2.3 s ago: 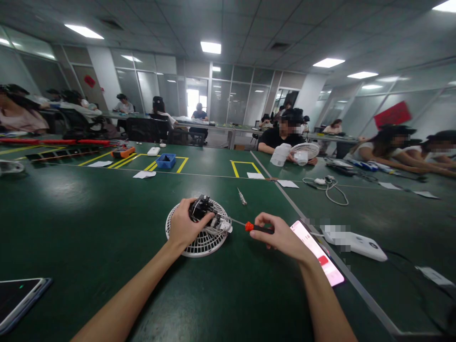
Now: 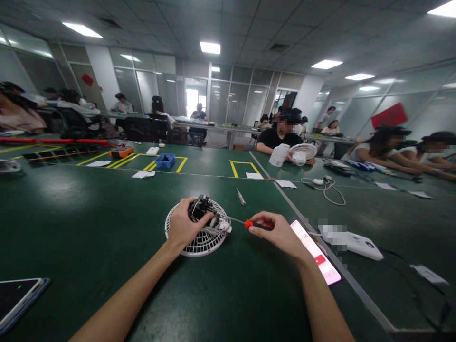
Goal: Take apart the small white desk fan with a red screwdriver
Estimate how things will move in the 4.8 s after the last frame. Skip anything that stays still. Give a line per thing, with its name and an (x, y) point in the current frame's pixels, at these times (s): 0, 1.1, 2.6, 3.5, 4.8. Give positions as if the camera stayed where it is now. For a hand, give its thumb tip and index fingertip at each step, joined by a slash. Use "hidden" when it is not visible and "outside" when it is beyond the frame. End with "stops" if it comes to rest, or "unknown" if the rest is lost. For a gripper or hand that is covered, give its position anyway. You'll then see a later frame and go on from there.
white fan grille with black motor: (197, 225) (198, 225) (187, 220) stops
red and black screwdriver: (249, 224) (248, 224) (233, 219) (238, 216) (240, 215)
left hand: (211, 212)/(198, 201) (210, 212)/(197, 201) (197, 207)/(183, 196) (199, 205)/(186, 197) (201, 209)/(186, 197)
right hand: (248, 227)/(250, 222) (256, 214)/(248, 221) (244, 214)/(240, 218) (246, 221)/(248, 210) (253, 215)/(252, 204)

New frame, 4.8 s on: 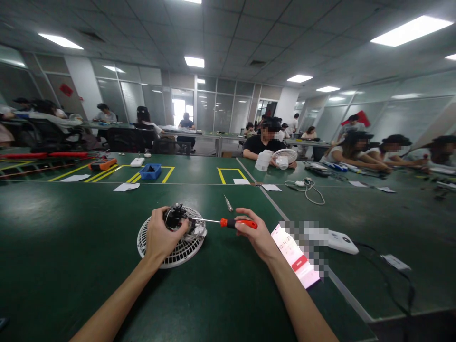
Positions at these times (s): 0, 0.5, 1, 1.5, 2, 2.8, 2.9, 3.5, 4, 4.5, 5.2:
right hand: (237, 222)/(237, 211) (240, 218)/(241, 210) (242, 215)/(240, 213) (242, 212)/(239, 214) (241, 212)/(239, 214) (239, 215)/(237, 213) (239, 217)/(239, 211) (240, 215)/(238, 210) (241, 213)/(238, 212) (239, 226)/(240, 209) (236, 218)/(241, 209)

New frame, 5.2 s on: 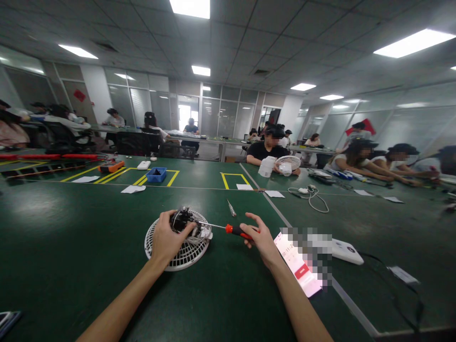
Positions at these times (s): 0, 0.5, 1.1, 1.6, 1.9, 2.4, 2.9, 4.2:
right hand: (239, 223)/(244, 215) (242, 221)/(239, 220) (239, 233)/(239, 220) (238, 225)/(235, 224) (235, 236)/(236, 227) (232, 233)/(234, 229) (235, 226)/(231, 229) (240, 224)/(241, 221)

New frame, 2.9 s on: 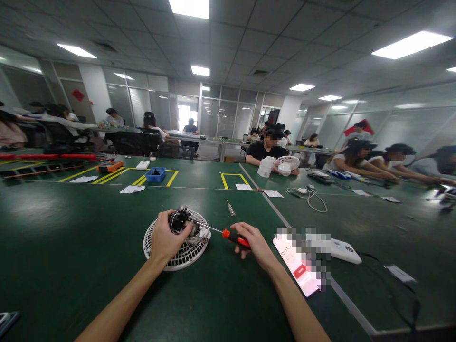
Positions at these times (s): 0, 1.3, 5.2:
red and black screwdriver: (227, 234) (232, 227) (246, 238)
right hand: (234, 226)/(230, 229) (239, 224)/(240, 221) (242, 233)/(240, 225)

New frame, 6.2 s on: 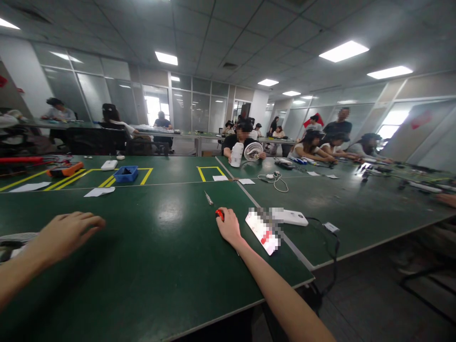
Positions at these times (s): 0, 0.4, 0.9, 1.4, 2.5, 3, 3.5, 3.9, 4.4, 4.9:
white fan grille with black motor: (13, 247) (13, 247) (13, 247) (13, 247) (13, 247) (32, 251) (41, 253) (142, 223) (179, 217) (179, 216)
right hand: (219, 217)/(218, 210) (220, 218)/(218, 210) (218, 219)/(216, 211) (214, 217)/(214, 206) (180, 235)/(191, 219) (180, 236)/(191, 219) (181, 236)/(188, 219) (188, 223)/(194, 204) (199, 218)/(190, 208) (184, 231)/(177, 232)

